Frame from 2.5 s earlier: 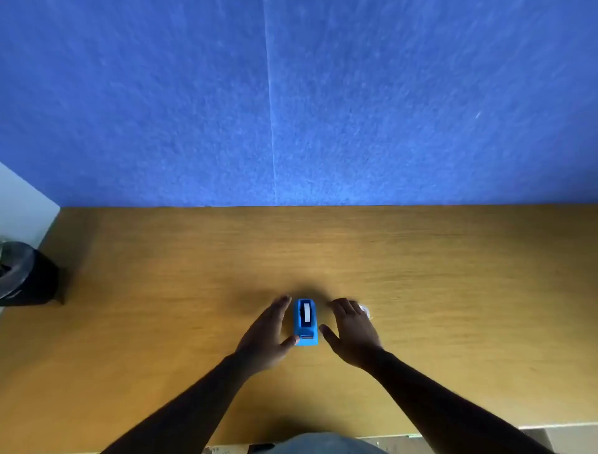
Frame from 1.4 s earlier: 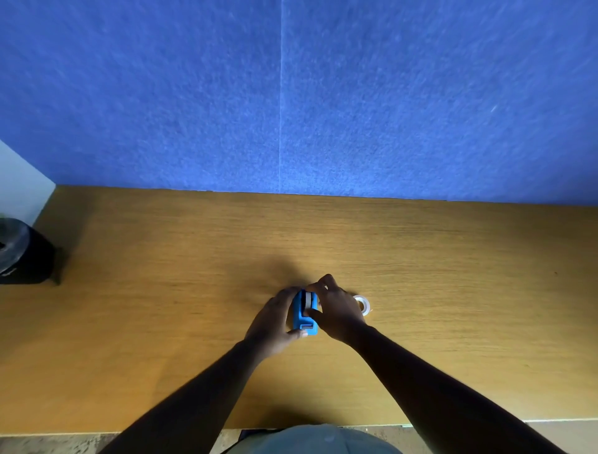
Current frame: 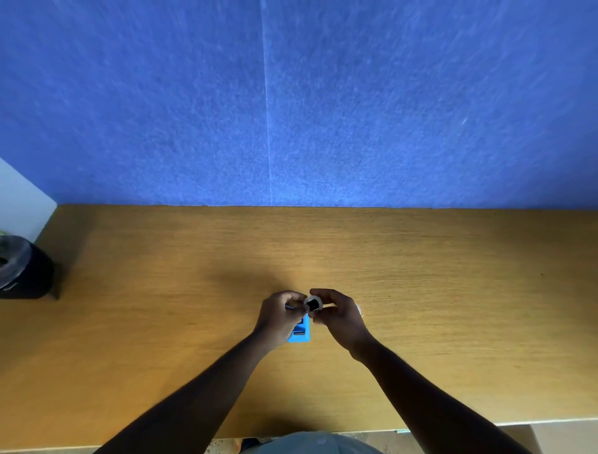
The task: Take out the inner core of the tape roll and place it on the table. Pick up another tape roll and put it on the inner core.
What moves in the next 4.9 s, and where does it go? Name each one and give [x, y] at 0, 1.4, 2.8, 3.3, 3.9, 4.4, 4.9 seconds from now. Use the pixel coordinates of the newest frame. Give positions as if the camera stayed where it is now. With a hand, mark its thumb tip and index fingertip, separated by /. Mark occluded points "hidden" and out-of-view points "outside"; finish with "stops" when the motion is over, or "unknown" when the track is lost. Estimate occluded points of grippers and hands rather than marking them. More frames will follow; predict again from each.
thin white tape roll: [313, 303] [321, 307] [342, 343] stops
black inner core: [313, 304] [319, 309] [348, 323] [323, 313] [319, 308] [323, 302] [323, 299]
thicker white tape roll: [359, 310] [359, 310] [359, 310] [359, 310] [353, 312] [338, 298] [333, 297]
left hand: [309, 307]/[305, 298] [318, 308]/[316, 304] [355, 336]/[352, 314] [322, 319]/[323, 310] [319, 314]/[318, 305] [324, 309]/[320, 298] [328, 306]/[325, 293]
right hand: [313, 313]/[313, 294] [316, 311]/[318, 303] [351, 328]/[348, 320] [384, 309]/[373, 294] [356, 321]/[346, 298] [334, 313]/[339, 288] [330, 313]/[333, 288]

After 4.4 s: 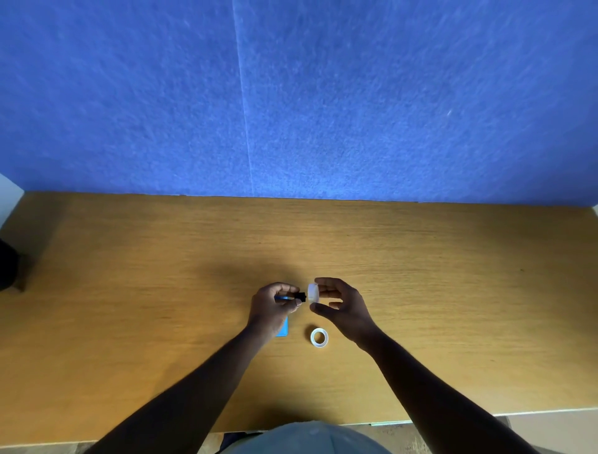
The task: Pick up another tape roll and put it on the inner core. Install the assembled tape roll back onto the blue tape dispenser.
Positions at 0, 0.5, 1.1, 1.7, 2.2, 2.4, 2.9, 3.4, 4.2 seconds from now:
black inner core: [300, 297] [299, 294] [297, 296] [287, 298] hidden hidden hidden hidden hidden
thicker white tape roll: [313, 293] [308, 293] [303, 296] [291, 297] [289, 300] [290, 299] [286, 295] [277, 299] [274, 301]
left hand: [300, 304]/[297, 293] [304, 302]/[302, 288] [298, 304]/[296, 293] [286, 302]/[286, 291] [285, 304]/[284, 292] [285, 304]/[284, 293] [281, 301]/[279, 288] [274, 301]/[273, 291] [272, 299]/[268, 290]
right hand: [311, 308]/[316, 283] [306, 308]/[310, 283] [302, 313]/[307, 285] [295, 314]/[295, 286] [303, 307]/[294, 292] [300, 306]/[294, 290] [295, 302]/[287, 286] [284, 300]/[282, 286] [278, 304]/[276, 287]

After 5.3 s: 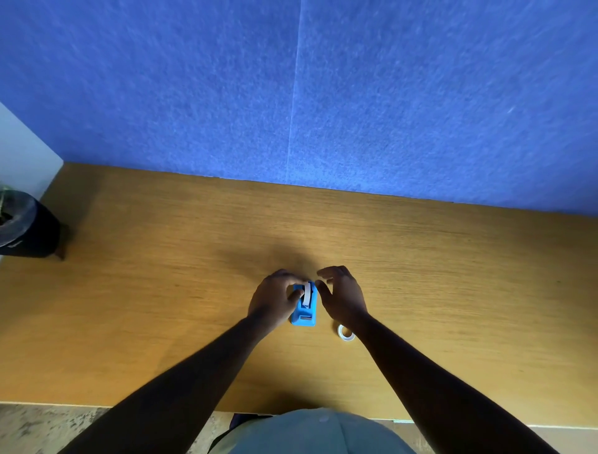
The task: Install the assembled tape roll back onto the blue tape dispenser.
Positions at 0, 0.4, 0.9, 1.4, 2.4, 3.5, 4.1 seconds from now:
left hand: [302, 291]/[304, 277] [303, 288]/[306, 279] [302, 287]/[305, 277] [302, 289]/[305, 279] [291, 318]/[303, 274] [310, 315]/[299, 273] [310, 314]/[295, 275]
right hand: [318, 283]/[319, 274] [317, 304]/[317, 317] [308, 299]/[313, 313] [304, 303]/[310, 313] [306, 319]/[315, 330] [308, 328]/[313, 341] [321, 330]/[320, 340]

